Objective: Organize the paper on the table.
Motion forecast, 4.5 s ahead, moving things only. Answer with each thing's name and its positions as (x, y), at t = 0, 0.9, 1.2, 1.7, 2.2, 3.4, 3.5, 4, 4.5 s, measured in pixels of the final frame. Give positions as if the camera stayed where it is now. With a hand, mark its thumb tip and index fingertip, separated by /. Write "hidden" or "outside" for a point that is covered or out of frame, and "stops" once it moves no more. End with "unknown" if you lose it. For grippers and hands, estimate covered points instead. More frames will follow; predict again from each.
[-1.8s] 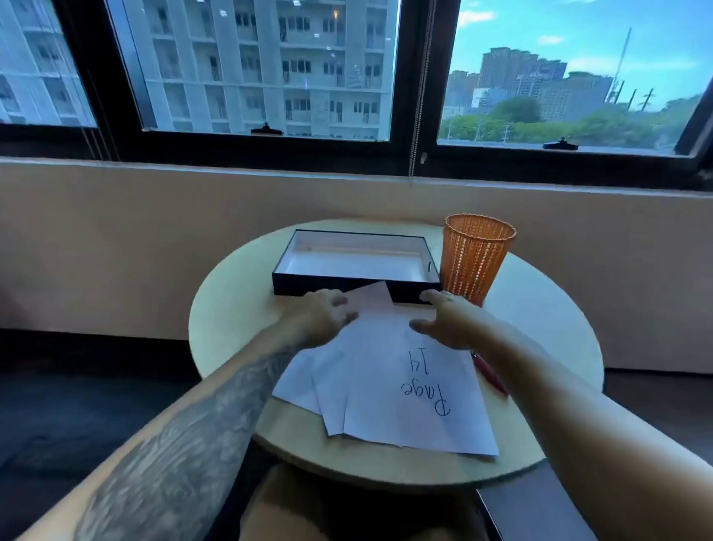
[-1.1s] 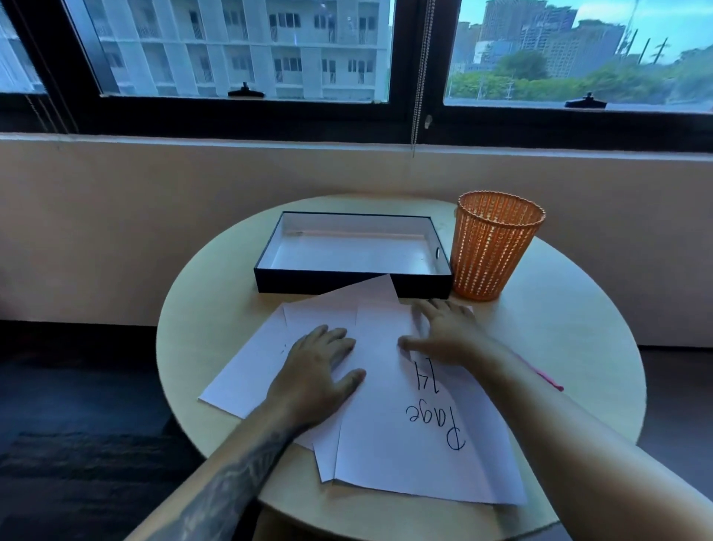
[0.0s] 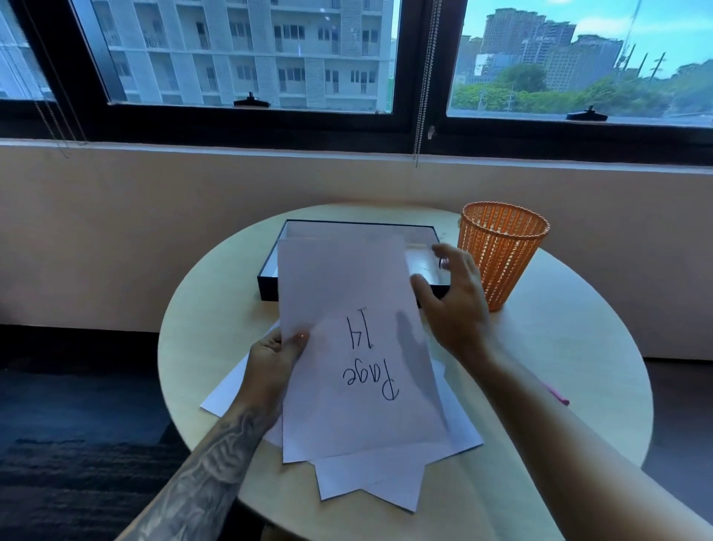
white sheet marked Page 14: (354, 346) (362, 357) (349, 362) (319, 316) (321, 316) hidden hidden hidden hidden
white sheet with blank face: (384, 463) (384, 463) (384, 463) (384, 463) (422, 358) (377, 342) (372, 330) (358, 278) (357, 280)
left hand: (306, 331)/(315, 327) (319, 297)/(275, 246) (305, 318)/(309, 327) (268, 319)/(272, 327) (265, 327)/(270, 332) (320, 315)/(332, 309) (320, 309)/(330, 303) (304, 290)/(307, 270) (298, 295)/(308, 291)
right hand: (415, 277)/(429, 253) (438, 326)/(431, 317) (425, 306)/(424, 294) (411, 337)/(422, 331) (463, 314)/(457, 314) (438, 293)/(434, 283) (439, 280)/(434, 278) (426, 269)/(430, 259) (416, 282)/(410, 261)

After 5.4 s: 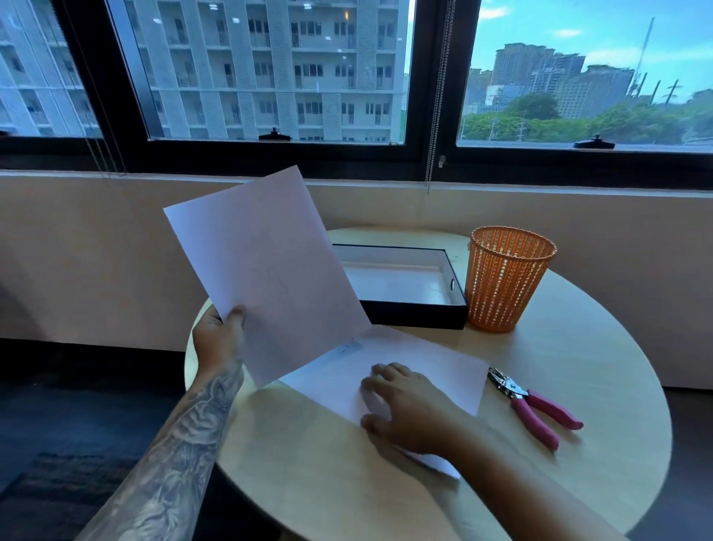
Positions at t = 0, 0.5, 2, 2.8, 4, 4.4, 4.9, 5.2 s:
white sheet with blank face: (271, 277) (250, 280) hidden hidden hidden hidden hidden hidden
white sheet marked Page 2: (384, 382) (396, 373) (400, 277) (373, 255) (404, 295) (401, 312) (404, 321) (400, 305)
left hand: (242, 307)/(247, 306) (225, 312)/(227, 315) (336, 311)/(342, 296) (335, 308)/(338, 295) (316, 308)/(321, 292) (314, 334)/(320, 322) (306, 306)/(313, 312) (299, 308)/(270, 297)
right hand: (361, 417)/(361, 376) (382, 391)/(383, 390) (451, 280)/(450, 275) (436, 325)/(436, 311) (472, 310)/(476, 292) (465, 342)/(464, 325) (458, 339)/(452, 336) (445, 343)/(441, 344)

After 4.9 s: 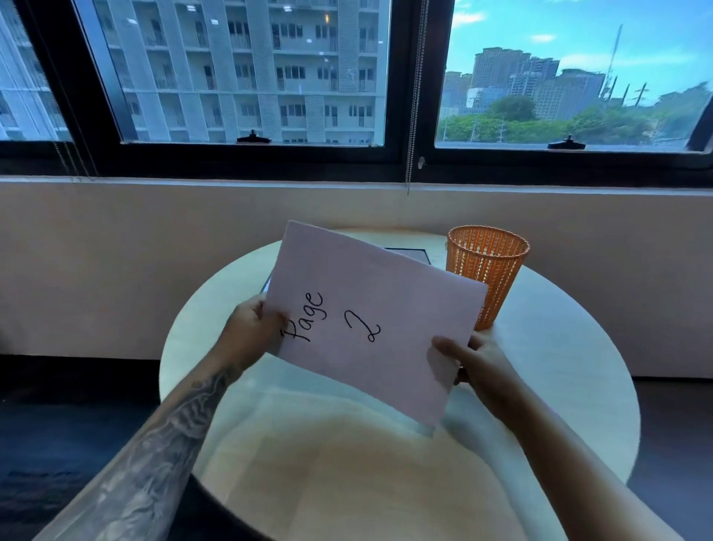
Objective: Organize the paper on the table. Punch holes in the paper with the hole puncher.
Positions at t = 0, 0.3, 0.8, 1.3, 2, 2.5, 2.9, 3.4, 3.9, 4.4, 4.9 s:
white sheet marked Page 2: (368, 321) (362, 303) (360, 298) (341, 298) (325, 296) (317, 297) (313, 298) (316, 305) (317, 305) (319, 302) (320, 300)
pink-handled hole puncher: (520, 400) (520, 400) (520, 400) (520, 400) (452, 395) (420, 388) (399, 405) (384, 418) (386, 420) (386, 423) (389, 426)
left hand: (283, 309)/(290, 315) (275, 311)/(245, 301) (367, 351)/(364, 341) (356, 355)/(360, 354) (350, 350)/(352, 353) (344, 348)/(344, 371) (341, 346)/(338, 366) (340, 346)/(339, 365) (341, 346)/(339, 364) stops
right hand: (434, 337)/(429, 334) (421, 342)/(418, 343) (404, 345)/(400, 337) (438, 361)/(440, 361) (445, 404)/(460, 396) (441, 375)/(408, 405) (423, 380)/(398, 425) (398, 389)/(395, 439) (395, 391)/(399, 436) (390, 396)/(397, 439) (387, 396)/(398, 441)

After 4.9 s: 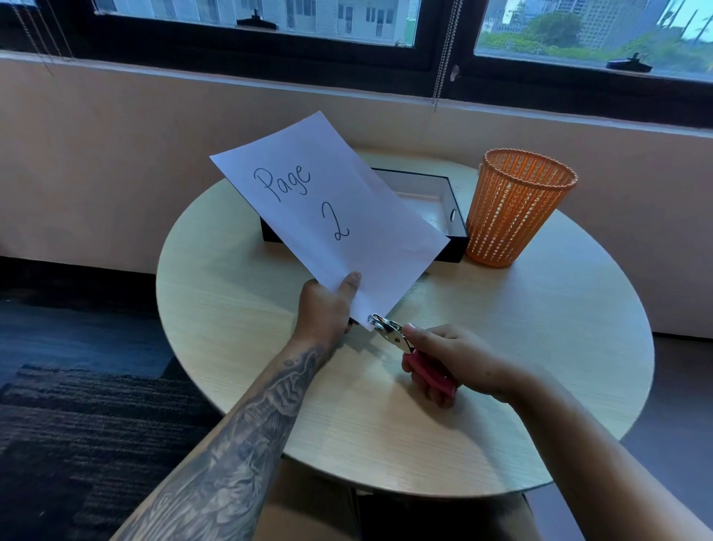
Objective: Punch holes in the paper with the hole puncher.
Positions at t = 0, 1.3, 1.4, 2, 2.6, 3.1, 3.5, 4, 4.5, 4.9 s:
white sheet marked Page 2: (334, 218) (355, 214) (356, 214) (360, 214) (333, 202) (354, 210) (376, 208) (404, 163) (393, 173) (377, 181)
pink-handled hole puncher: (413, 355) (418, 355) (418, 355) (420, 358) (448, 316) (461, 336) (514, 348) stops
left hand: (357, 272)/(356, 286) (368, 281)/(372, 297) (368, 281)/(372, 294) (368, 282)/(370, 299) (361, 274)/(361, 294) (365, 287)/(353, 312) (374, 282)/(366, 297) (388, 308)/(401, 310) (389, 277)/(397, 290) (384, 283)/(384, 291)
right hand: (402, 325)/(408, 369) (398, 330)/(422, 371) (399, 329)/(423, 371) (398, 331)/(423, 369) (444, 319)/(457, 340) (436, 338)/(455, 313) (431, 290)/(421, 287) (415, 267)/(411, 260) (397, 266)/(398, 278) (415, 285)/(412, 290)

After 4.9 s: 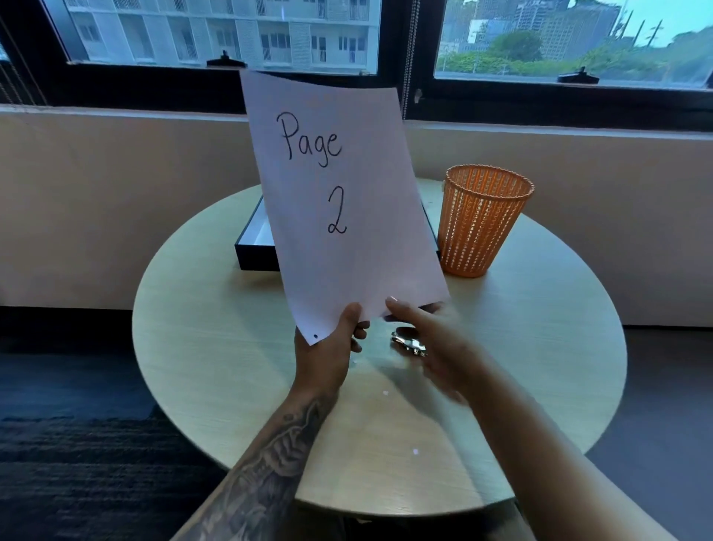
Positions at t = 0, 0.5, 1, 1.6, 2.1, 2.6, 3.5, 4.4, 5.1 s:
white sheet marked Page 2: (340, 206) (313, 208) (313, 187) (322, 189) (321, 191) (319, 197) (333, 238) (289, 229) (358, 231)
pink-handled hole puncher: (417, 347) (429, 339) (411, 338) (403, 339) (398, 343) (394, 345) (395, 360) (425, 349) (426, 365)
left hand: (356, 304)/(357, 311) (341, 302)/(338, 308) (349, 281)/(347, 285) (358, 285)/(353, 289) (356, 287)/(354, 292) (354, 291)/(352, 294) (351, 317)/(361, 328) (323, 305)/(326, 307) (353, 324)/(351, 332)
right hand: (385, 303)/(384, 308) (419, 350)/(420, 340) (417, 322)/(385, 353) (405, 325)/(385, 348) (397, 315)/(380, 361) (394, 319)/(380, 366) (389, 327)/(390, 382) (413, 355)/(428, 357) (422, 282)/(409, 281)

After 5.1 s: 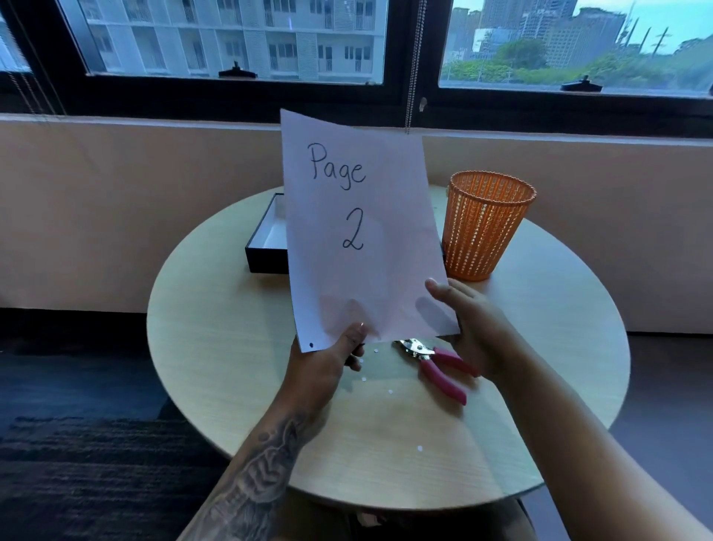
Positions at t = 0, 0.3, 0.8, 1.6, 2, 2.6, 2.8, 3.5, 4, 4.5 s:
white sheet marked Page 2: (364, 234) (360, 223) (344, 295) (316, 289) (321, 287) (321, 287) (319, 287) (313, 289) (302, 292) (303, 290)
pink-handled hole puncher: (432, 361) (432, 361) (432, 361) (436, 338) (419, 346) (414, 348) (412, 348) (405, 348) (406, 363) (406, 362)
left hand: (359, 324)/(357, 332) (369, 319)/(370, 327) (383, 317)/(385, 337) (361, 298)/(368, 317) (367, 290)/(376, 311) (371, 294)/(378, 312) (368, 294)/(375, 312) (363, 298)/(370, 314) (360, 317)/(361, 333) (360, 315)/(360, 332)
right hand: (426, 284)/(414, 283) (417, 284)/(412, 268) (390, 290)/(383, 279) (445, 344)/(421, 347) (425, 328)/(400, 361) (411, 321)/(395, 358) (413, 320)/(391, 362) (405, 321)/(392, 366) (394, 329)/(398, 379) (396, 328)/(399, 376)

